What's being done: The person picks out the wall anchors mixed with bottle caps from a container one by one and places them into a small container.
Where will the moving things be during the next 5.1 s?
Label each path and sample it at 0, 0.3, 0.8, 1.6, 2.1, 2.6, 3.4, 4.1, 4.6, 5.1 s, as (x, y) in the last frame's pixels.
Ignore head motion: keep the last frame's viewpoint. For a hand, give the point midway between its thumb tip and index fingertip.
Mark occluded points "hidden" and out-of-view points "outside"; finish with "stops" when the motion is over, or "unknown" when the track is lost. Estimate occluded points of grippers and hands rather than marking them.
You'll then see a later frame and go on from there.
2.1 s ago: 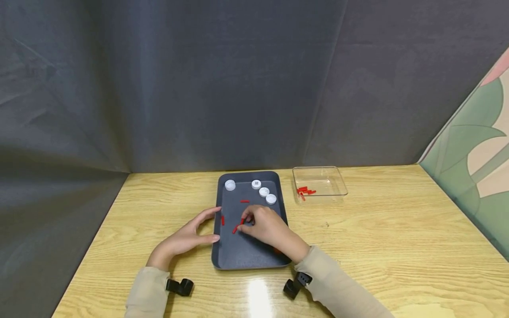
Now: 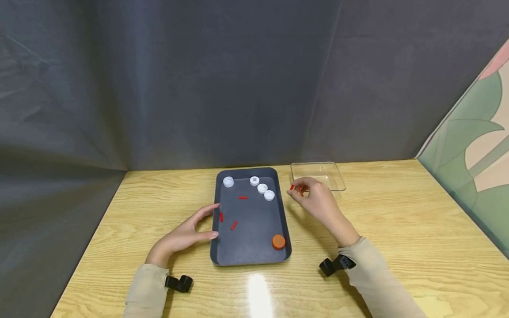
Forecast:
red wall anchor: (292, 187) (301, 183) (311, 180) (314, 181) (309, 194) stops
right hand: (296, 190) (304, 184) (314, 181) (320, 182) (319, 181) (314, 181) (299, 187) (284, 191) (270, 193) (259, 195)

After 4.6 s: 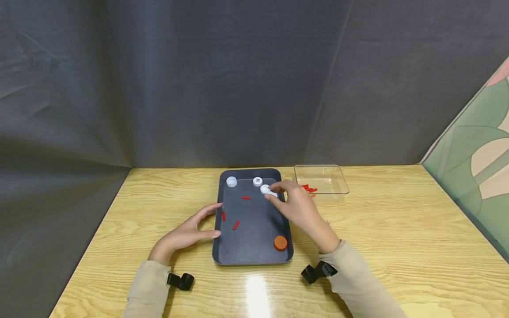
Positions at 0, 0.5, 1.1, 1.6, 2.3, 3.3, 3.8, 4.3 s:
right hand: (273, 194) (262, 196) (245, 206) (241, 216) (241, 224) (243, 229) (245, 227) (249, 222)

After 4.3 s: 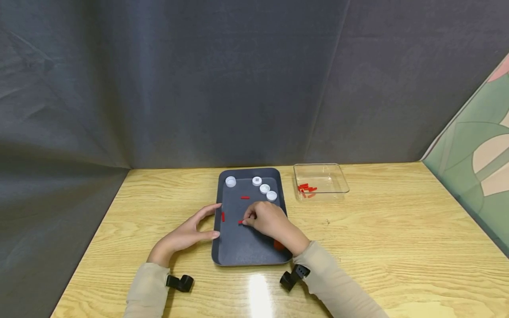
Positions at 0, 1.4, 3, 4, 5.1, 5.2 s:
red wall anchor: (241, 222) (266, 196) (296, 176) (318, 173) stops
right hand: (249, 222) (276, 198) (305, 178) (326, 174) stops

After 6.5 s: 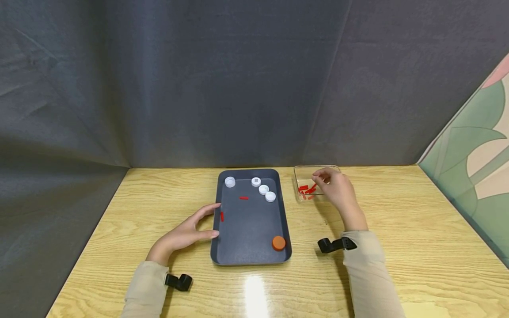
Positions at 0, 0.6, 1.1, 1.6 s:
right hand: (319, 177) (307, 178) (296, 181) (289, 183)

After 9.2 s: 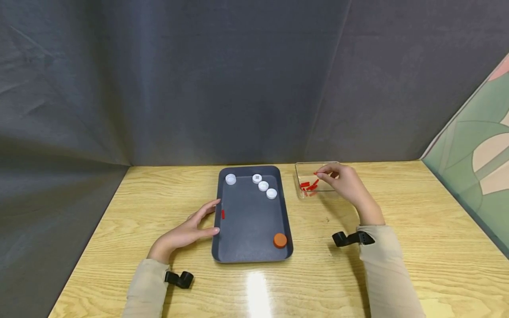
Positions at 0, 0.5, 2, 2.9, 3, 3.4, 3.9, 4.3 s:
red wall anchor: (316, 173) (323, 172) (323, 185) stops
right hand: (323, 175) (329, 173) (328, 170) (309, 172) (305, 172) (284, 172) (266, 174) (251, 178)

